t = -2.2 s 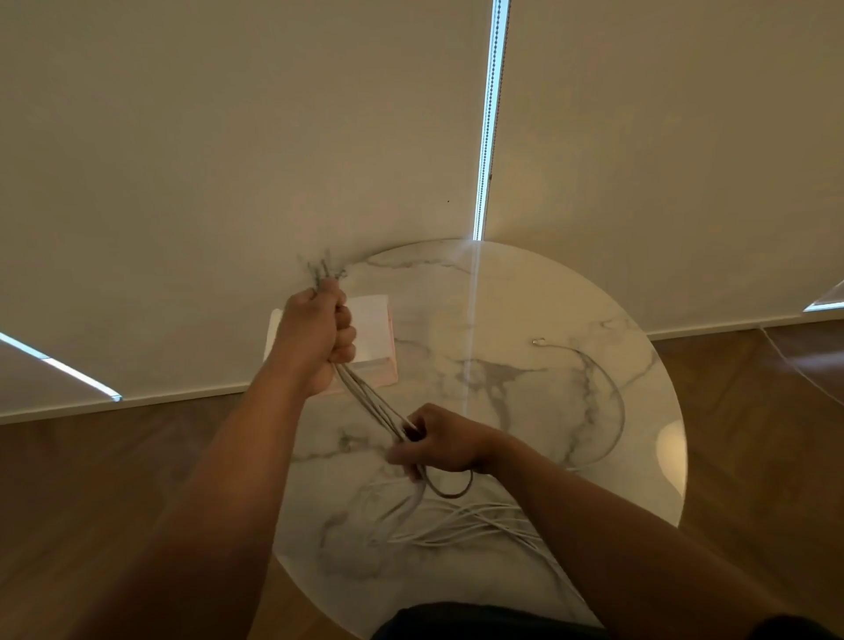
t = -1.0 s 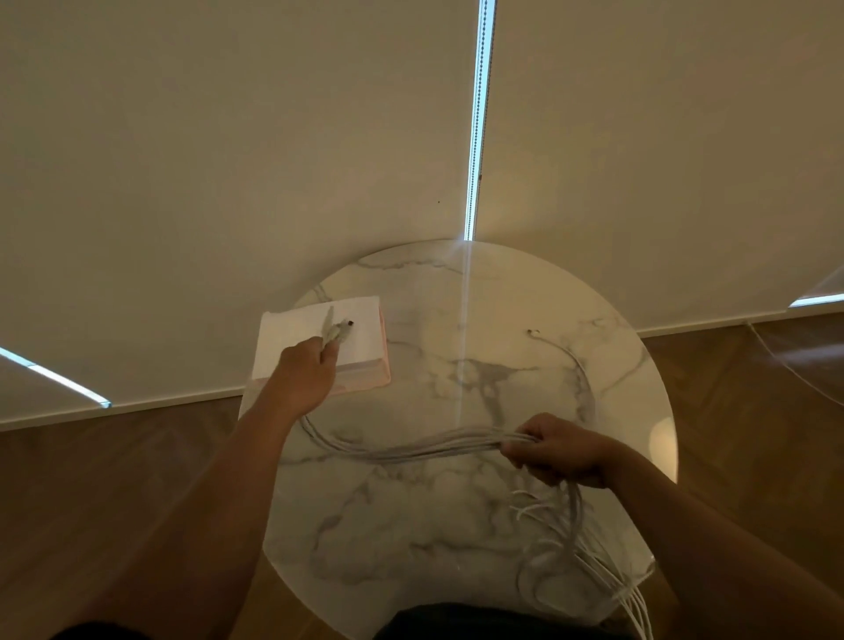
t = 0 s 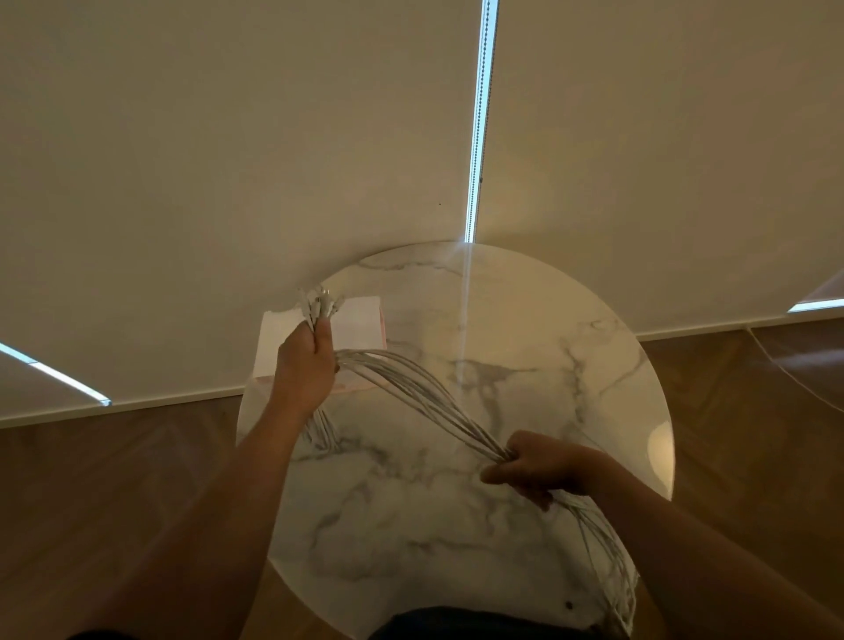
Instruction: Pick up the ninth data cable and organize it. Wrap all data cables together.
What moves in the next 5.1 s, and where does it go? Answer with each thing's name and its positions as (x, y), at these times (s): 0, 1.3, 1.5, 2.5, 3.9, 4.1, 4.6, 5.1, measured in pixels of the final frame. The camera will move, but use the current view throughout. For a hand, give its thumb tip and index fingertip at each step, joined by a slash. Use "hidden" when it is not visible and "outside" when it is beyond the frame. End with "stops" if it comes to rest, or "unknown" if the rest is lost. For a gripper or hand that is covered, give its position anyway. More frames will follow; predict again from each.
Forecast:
bundle of white data cables: (429, 400) (436, 479) (428, 471) (439, 445) (458, 443) (458, 445) (456, 442) (438, 448)
left hand: (318, 310)/(325, 344) (322, 404)/(312, 426) (326, 383)/(317, 408) (352, 289)/(361, 310) (432, 351)/(437, 379) (434, 358)/(437, 386) (442, 352)/(436, 384) (363, 290)/(373, 313)
right hand: (486, 476)/(524, 491) (557, 579)/(582, 526) (525, 541)/(553, 482) (406, 414)/(428, 419) (418, 331)/(428, 331) (422, 324)/(428, 328) (393, 314)/(412, 331) (397, 376)/(398, 410)

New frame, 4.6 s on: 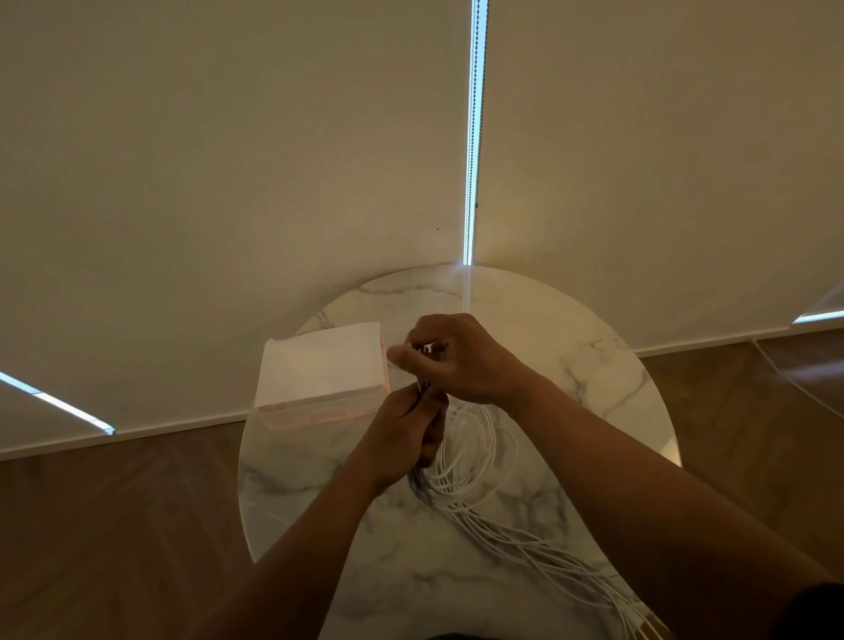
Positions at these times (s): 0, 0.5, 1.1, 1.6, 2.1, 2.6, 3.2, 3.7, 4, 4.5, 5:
bundle of white data cables: (455, 475) (437, 481) (453, 491) (461, 475) (479, 372) (517, 384) (525, 353) (487, 404) (474, 282) (426, 294) (436, 306)
left hand: (440, 383)/(434, 415) (360, 323)/(370, 347) (353, 437)/(364, 432) (394, 377)/(400, 391) (344, 277)/(343, 334) (384, 362)/(392, 402) (366, 306)/(357, 367) (369, 289)/(353, 349) (394, 308)/(381, 372) (331, 43)/(333, 87) (418, 161)/(432, 212)
right hand: (389, 347)/(409, 363) (394, 408)/(397, 443) (417, 417)/(426, 409) (410, 394)/(441, 403) (460, 386)/(493, 412) (500, 260)/(487, 289) (497, 308)/(488, 305) (450, 346)/(473, 360) (489, 267)/(505, 314) (425, 419)/(438, 448) (350, 506)/(375, 505)

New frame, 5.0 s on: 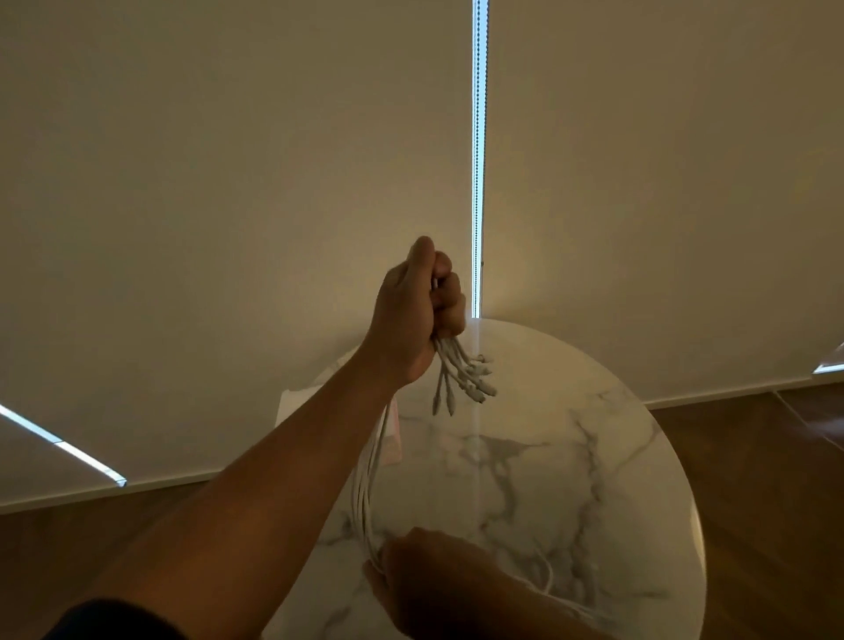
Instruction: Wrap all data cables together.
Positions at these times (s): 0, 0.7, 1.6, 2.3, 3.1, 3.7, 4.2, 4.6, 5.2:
bundle of white data cables: (442, 363) (453, 402) (471, 395) (450, 344) (438, 369) (436, 331) (417, 365) (453, 407) (451, 422)
left hand: (424, 240)/(437, 283) (461, 356)/(451, 407) (454, 339)/(427, 386) (420, 238)/(404, 274) (433, 281)/(404, 317) (407, 206)/(402, 246) (462, 300)/(443, 345) (491, 359)/(464, 386) (475, 349)/(476, 426)
right hand: (361, 557)/(385, 558) (471, 417)/(503, 446) (493, 366)/(510, 398) (441, 491)/(450, 527) (497, 343)/(495, 353) (406, 481)/(412, 489) (400, 461)/(424, 478) (467, 439)/(480, 410) (495, 363)/(495, 356)

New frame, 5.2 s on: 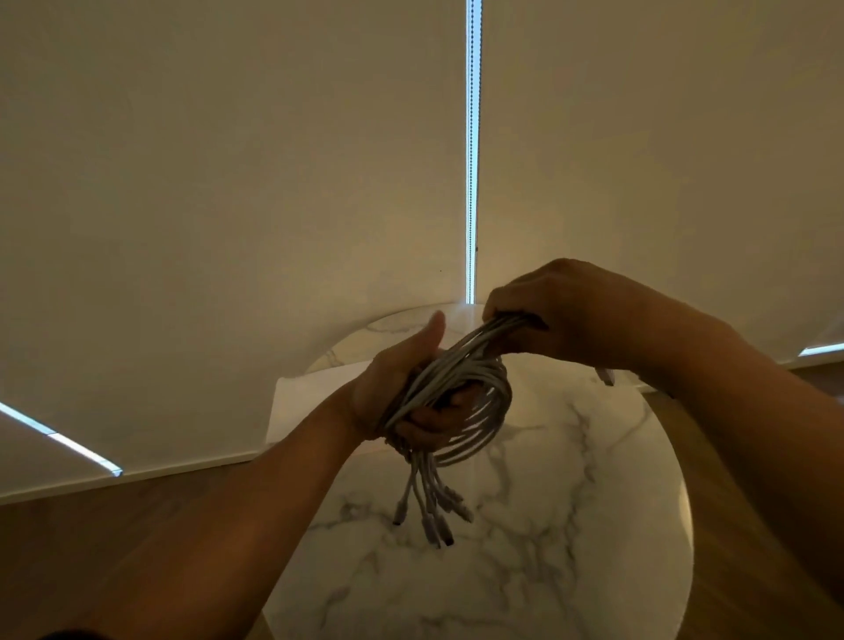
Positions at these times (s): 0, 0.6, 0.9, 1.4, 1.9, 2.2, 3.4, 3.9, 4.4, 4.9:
bundle of white data cables: (448, 402) (446, 428) (441, 426) (444, 429) (453, 432) (449, 424) (457, 412) (461, 453) (458, 478) (462, 489)
left hand: (472, 331)/(473, 406) (457, 352)/(447, 381) (443, 334)/(439, 363) (444, 337)/(456, 372) (446, 370)/(463, 380) (446, 365)/(454, 377) (467, 365)/(473, 391) (459, 373)/(415, 390) (449, 403)/(460, 407) (447, 436)/(452, 443)
right hand: (492, 344)/(491, 338) (469, 379)/(465, 386) (513, 406)/(461, 371) (489, 379)/(466, 401) (491, 386)/(490, 368) (450, 401)/(462, 371) (440, 464)/(478, 380) (444, 490)/(440, 460) (467, 488)/(427, 486) (478, 484)/(474, 472)

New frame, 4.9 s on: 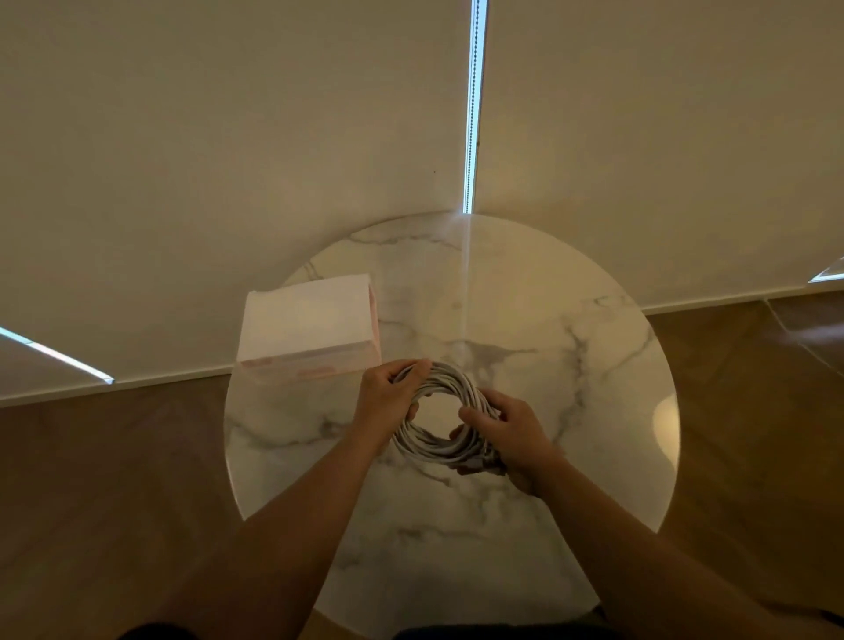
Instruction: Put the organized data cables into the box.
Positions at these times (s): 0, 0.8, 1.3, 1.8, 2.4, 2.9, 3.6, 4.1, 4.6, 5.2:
bundle of white data cables: (443, 416) (448, 430) (447, 428) (447, 426) (437, 397) (436, 397) (438, 399) (440, 401) (436, 400) (432, 397)
clear plastic box drawer: (310, 362) (310, 362) (310, 362) (310, 362) (311, 365) (312, 363) (311, 384) (311, 402) stops
left hand: (429, 360)/(435, 368) (420, 449)/(429, 447) (424, 452)/(428, 446) (401, 438)/(407, 438) (309, 367)/(323, 373) (301, 359)/(321, 367) (287, 397)/(318, 403) (300, 435)/(319, 433) (418, 419)/(424, 440) (412, 412)/(428, 427)
right hand: (462, 411)/(457, 398) (465, 423)/(468, 422) (465, 457)/(478, 401) (465, 488)/(476, 406) (440, 438)/(466, 377) (431, 441)/(467, 380) (440, 446)/(478, 385) (457, 435)/(490, 390) (456, 378)/(473, 386) (436, 439)/(462, 362)

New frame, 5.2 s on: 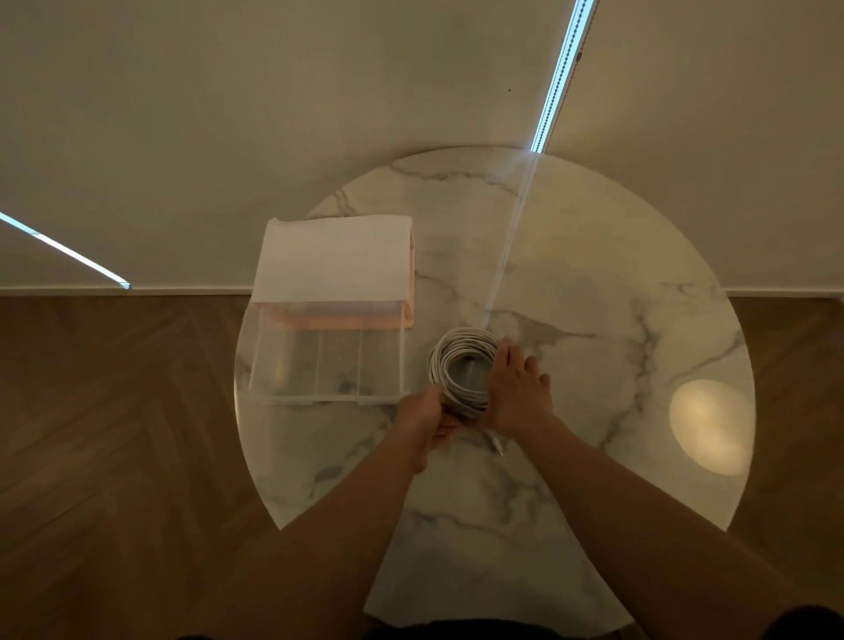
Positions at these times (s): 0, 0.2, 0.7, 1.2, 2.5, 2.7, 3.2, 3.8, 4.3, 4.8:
bundle of white data cables: (467, 373) (467, 371) (466, 375) (405, 325) (307, 350) (319, 343) stops
clear plastic box drawer: (330, 358) (330, 358) (330, 358) (330, 358) (330, 358) (330, 358) (335, 354) (335, 336) (340, 323) (338, 318)
left hand: (443, 388)/(458, 406) (419, 418)/(431, 427) (349, 426)/(361, 429) (268, 420)/(277, 419) (255, 403)/(249, 394) (263, 412)/(242, 369) (268, 410)/(262, 302) (278, 368)/(266, 291) (285, 333)/(270, 293) (284, 319)/(272, 296)
right hand: (465, 421)/(507, 337) (475, 421)/(505, 348) (468, 423)/(503, 348) (409, 379)/(427, 299) (329, 369)/(331, 345) (430, 379)/(425, 334) (374, 413)/(411, 303) (374, 371)/(398, 292) (389, 328)/(409, 305) (394, 322)/(409, 303)

